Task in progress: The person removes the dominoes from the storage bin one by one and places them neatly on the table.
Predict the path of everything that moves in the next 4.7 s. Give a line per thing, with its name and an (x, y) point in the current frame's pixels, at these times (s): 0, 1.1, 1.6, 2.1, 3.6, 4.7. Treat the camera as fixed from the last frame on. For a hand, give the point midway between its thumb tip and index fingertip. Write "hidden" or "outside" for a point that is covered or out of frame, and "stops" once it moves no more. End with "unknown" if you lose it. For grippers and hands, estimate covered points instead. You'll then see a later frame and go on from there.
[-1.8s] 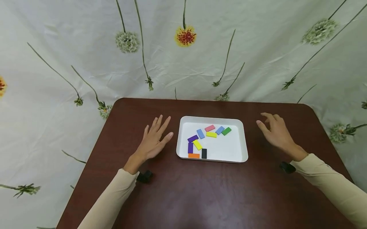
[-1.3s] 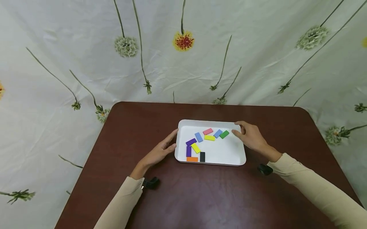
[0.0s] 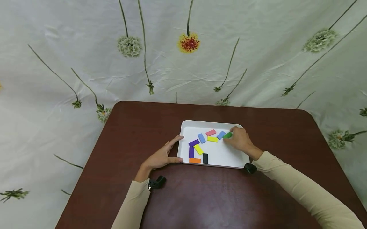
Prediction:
green domino: (228, 135) (236, 131) (247, 130) (260, 134) (283, 142) (283, 142)
right hand: (220, 135) (227, 132) (238, 130) (251, 133) (274, 141) (267, 136)

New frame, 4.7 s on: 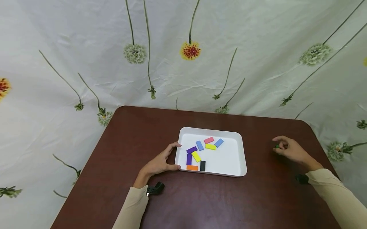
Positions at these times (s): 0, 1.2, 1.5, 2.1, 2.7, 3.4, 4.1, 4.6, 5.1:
light blue domino: (219, 143) (219, 143) (219, 143) (219, 143) (218, 142) (222, 140) (232, 137) (241, 138) (251, 143)
right hand: (265, 144) (224, 139) (216, 141) (213, 143) (211, 144) (215, 140) (225, 138) (233, 138) (244, 143)

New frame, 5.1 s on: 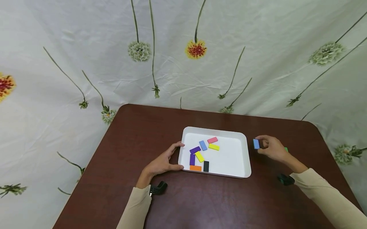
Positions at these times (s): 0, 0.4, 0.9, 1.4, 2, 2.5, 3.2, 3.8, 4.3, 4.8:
light blue domino: (256, 144) (270, 148) (280, 151) (278, 150) (277, 150) (276, 150) hidden hidden (276, 151) (276, 151)
right hand: (249, 144) (262, 148) (272, 150) (271, 150) (269, 150) (269, 149) (248, 143) (227, 139) (214, 144) (208, 149)

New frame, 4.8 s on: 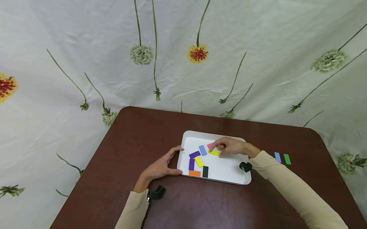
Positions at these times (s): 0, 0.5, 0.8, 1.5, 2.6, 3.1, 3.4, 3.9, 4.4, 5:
yellow domino: (214, 152) (214, 153) (214, 153) (220, 148) (262, 149) (266, 155) stops
right hand: (208, 153) (206, 153) (206, 154) (213, 148) (253, 148) (258, 155) (259, 156) (258, 156) (255, 150) (236, 143)

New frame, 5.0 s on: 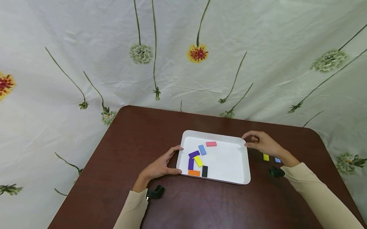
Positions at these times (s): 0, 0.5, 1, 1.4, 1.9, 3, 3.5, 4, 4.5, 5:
pink domino: (211, 144) (211, 144) (211, 144) (211, 144) (210, 145) (224, 138) (243, 137) (268, 144) (291, 154) (295, 160)
right hand: (236, 142) (219, 141) (206, 143) (204, 144) (202, 146) (216, 140) (236, 138) (261, 145) (282, 154) (286, 160)

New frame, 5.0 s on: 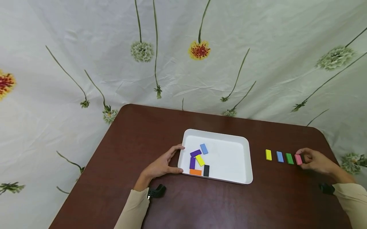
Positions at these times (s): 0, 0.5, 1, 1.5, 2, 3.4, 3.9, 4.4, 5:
light blue domino: (204, 149) (204, 149) (204, 149) (204, 149) (204, 149) (204, 149) (203, 149) (203, 150) (215, 141)
right hand: (289, 160) (290, 158) (290, 158) (279, 150) (248, 147) (199, 148) (197, 150) (196, 151) (208, 143)

